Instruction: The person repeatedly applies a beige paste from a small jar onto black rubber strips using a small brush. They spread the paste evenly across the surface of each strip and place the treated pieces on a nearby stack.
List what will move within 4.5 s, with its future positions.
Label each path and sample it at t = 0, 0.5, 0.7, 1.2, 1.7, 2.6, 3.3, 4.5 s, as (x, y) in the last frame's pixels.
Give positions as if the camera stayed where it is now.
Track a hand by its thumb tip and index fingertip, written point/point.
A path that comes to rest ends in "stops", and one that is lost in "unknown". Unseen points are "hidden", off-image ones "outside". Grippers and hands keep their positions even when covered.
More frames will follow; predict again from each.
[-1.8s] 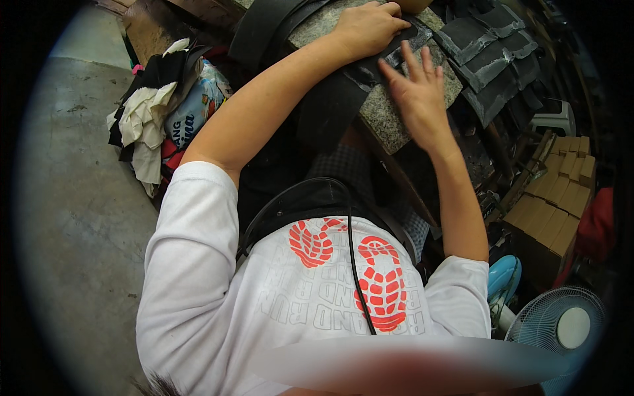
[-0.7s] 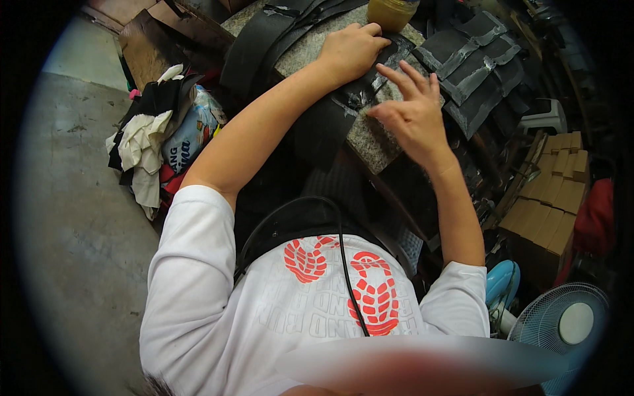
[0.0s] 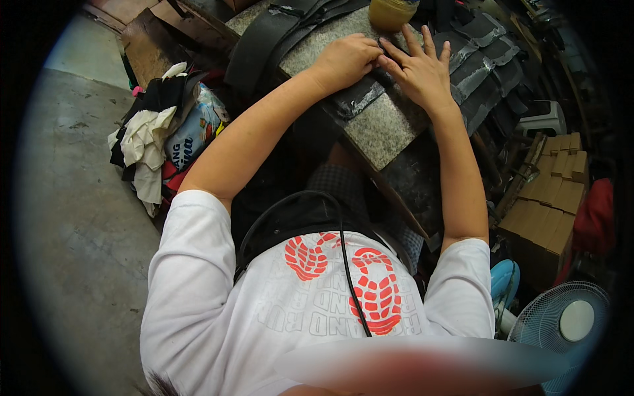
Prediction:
black rubber strip: (343, 103) (343, 103) (343, 103) (343, 103) (343, 103) (373, 87) (376, 83) (392, 70)
left hand: (376, 64)/(379, 55) (379, 63)/(383, 58) (386, 60)/(391, 52) outside outside (373, 94)/(383, 58) (375, 80)/(383, 54) (382, 84)/(389, 60)
right hand: (378, 62)/(387, 38) (408, 73)/(420, 64) (438, 48)/(442, 43) (432, 29)/(436, 11) (395, 13)/(413, 7) (374, 102)/(394, 75) (408, 71)/(397, 62) (419, 147)/(390, 113)

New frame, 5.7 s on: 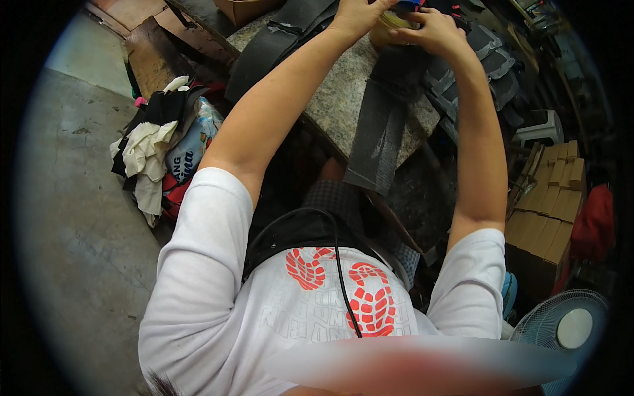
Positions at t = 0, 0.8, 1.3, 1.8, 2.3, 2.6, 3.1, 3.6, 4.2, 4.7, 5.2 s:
black rubber strip: (393, 89) (388, 83) (380, 71) (378, 72) (378, 72) (375, 97) (408, 84) (463, 48) (444, 46) stops
bunch of black rubber strips: (287, 32) (287, 32) (287, 32) (287, 32) (287, 32) (287, 32) (287, 32) (287, 32) (287, 32) (330, 72) (379, 96)
left hand: outside (373, 132)/(382, 119) (379, 120)/(381, 99) (376, 118)/(381, 100) (372, 115)/(377, 104) (350, 130)/(359, 124) (358, 118)/(381, 115) (440, 53)/(441, 55) (373, 75)/(384, 42) (352, 94)/(321, 43) (342, 78)/(306, 50)
right hand: (393, 32)/(409, 14) (459, 152)/(438, 123) (371, 176)/(395, 147) (365, 182)/(369, 156) (404, 187)/(391, 168) (421, 137)/(415, 111) (439, 53)/(469, 45) (484, 31)/(512, 34) (410, 106)/(436, 61) (392, 105)/(417, 68) (393, 98)/(418, 53)

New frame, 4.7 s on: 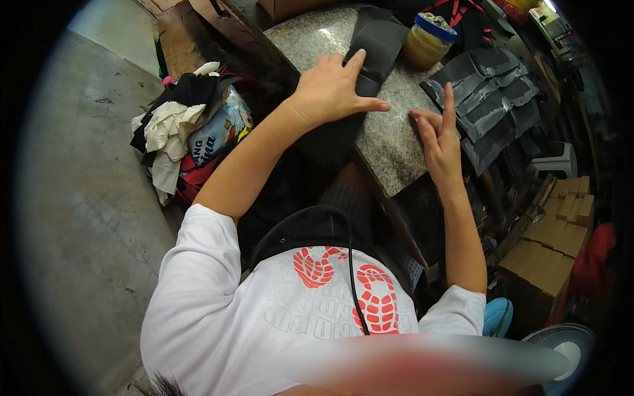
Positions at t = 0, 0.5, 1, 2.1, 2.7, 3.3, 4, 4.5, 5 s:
bunch of black rubber strips: (361, 79) (405, 109) (435, 126) (405, 105) (408, 118) (506, 135) (543, 145) (373, 101) (412, 98)
left hand: (380, 104)/(356, 49) (374, 86)/(341, 54) (368, 91)/(370, 53) (386, 126)/(380, 108) (388, 121)/(384, 96) (405, 97)/(432, 88) (404, 36)/(406, 35) (356, 60)/(350, 40) (399, 77)/(397, 57)
right hand: (418, 119)/(445, 87) (418, 112)/(448, 71) (461, 126)/(489, 83) (414, 108)/(441, 70) (424, 119)/(444, 64) (526, 157)/(561, 113) (549, 153)/(583, 132) (403, 109)/(445, 65) (442, 135)/(464, 82)

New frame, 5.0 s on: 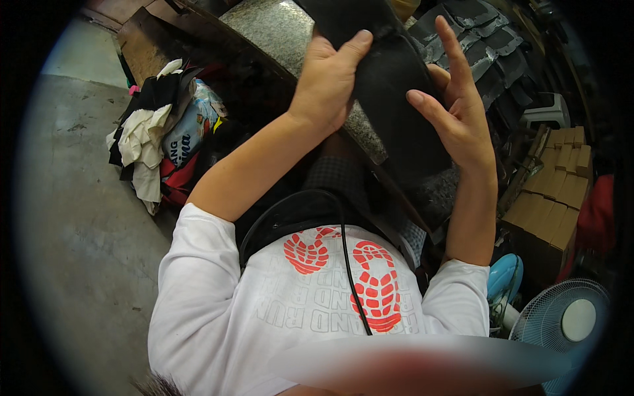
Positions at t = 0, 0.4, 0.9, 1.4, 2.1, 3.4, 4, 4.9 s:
bunch of black rubber strips: (384, 54) (394, 74) (366, 80) (380, 79) (393, 82) (416, 83) (398, 81) (331, 48)
left hand: (367, 35)/(362, 15) (351, 53)/(317, 34) (355, 55)/(321, 28) (362, 61)/outside (350, 18)/(357, 19) (368, 19)/(367, 14) (388, 29)/(383, 19) (320, 36)/outside
right hand: (425, 90)/(441, 31) (425, 109)/(434, 63) (377, 102)/(395, 43) (393, 46)/(424, 11) (422, 52)/(444, 11) (445, 40)/(478, 16) (405, 37)/(439, 3) (416, 41)/(445, 16)

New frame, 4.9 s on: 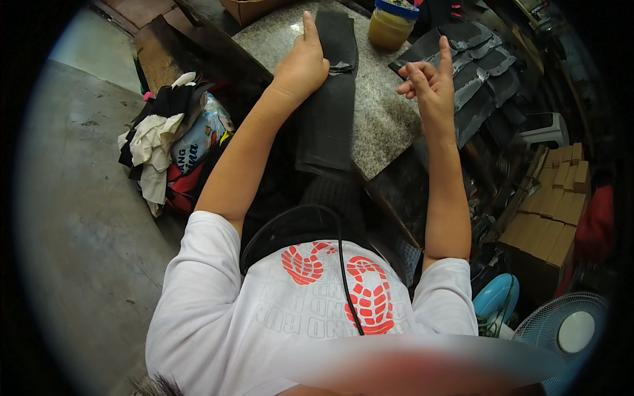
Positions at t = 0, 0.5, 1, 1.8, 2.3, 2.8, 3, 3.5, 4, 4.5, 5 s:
small jar of beige paste: (390, 29) (390, 29) (390, 29) outside (317, 7) (283, 19) stops
blue jar lid: (397, 7) (401, 8) outside hidden hidden hidden hidden hidden hidden hidden hidden
bunch of black rubber strips: (333, 71) (334, 67) (334, 67) (334, 67) (327, 79) (337, 85) (334, 84) (324, 80) stops
left hand: (323, 60)/(304, 14) (402, 12)/outside outside outside (308, 18)/outside (345, 58)/(348, 46) (345, 58)/(348, 46) (346, 58)/(353, 45) (344, 63)/(352, 49) (344, 59)/(353, 42) (345, 59)/(353, 43)
right hand: (408, 65)/(438, 40) (418, 44)/(427, 20) (389, 22)/(413, 10) (400, 65)/(414, 25) (336, 103)/(346, 47) (369, 37)/(364, 24) (368, 48)/(374, 33) (370, 47)/(366, 26) (362, 38)/(342, 27) (383, 27)/(368, 37) (401, 34)/(374, 40)

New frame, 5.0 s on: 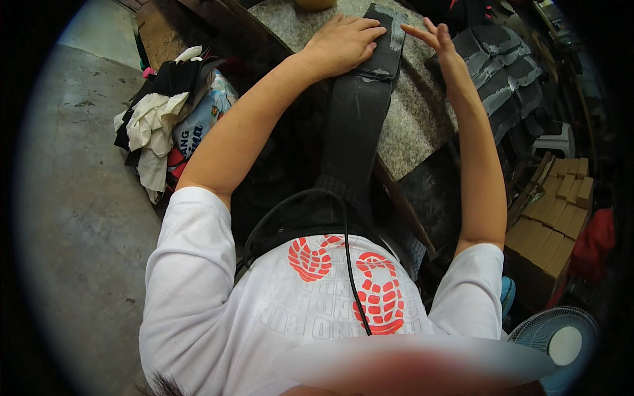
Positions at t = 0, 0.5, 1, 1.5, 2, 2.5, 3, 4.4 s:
bunch of black rubber strips: (371, 75) (371, 75) (371, 75) (371, 75) (371, 75) (371, 75) (371, 75) (392, 68)
left hand: (373, 45)/(382, 29) (371, 44)/(381, 25) (378, 39)/(386, 21) (381, 39)/(389, 23) (384, 40)/(391, 23) (386, 40)/(392, 26) outside (387, 83)/(385, 46)
right hand: (440, 29)/(405, 29) (422, 77)/(393, 73) (405, 92)/(404, 75) (426, 75)/(402, 62) (427, 35)/(416, 36) (409, 21)/(403, 7) outside (397, 76)/(402, 57)

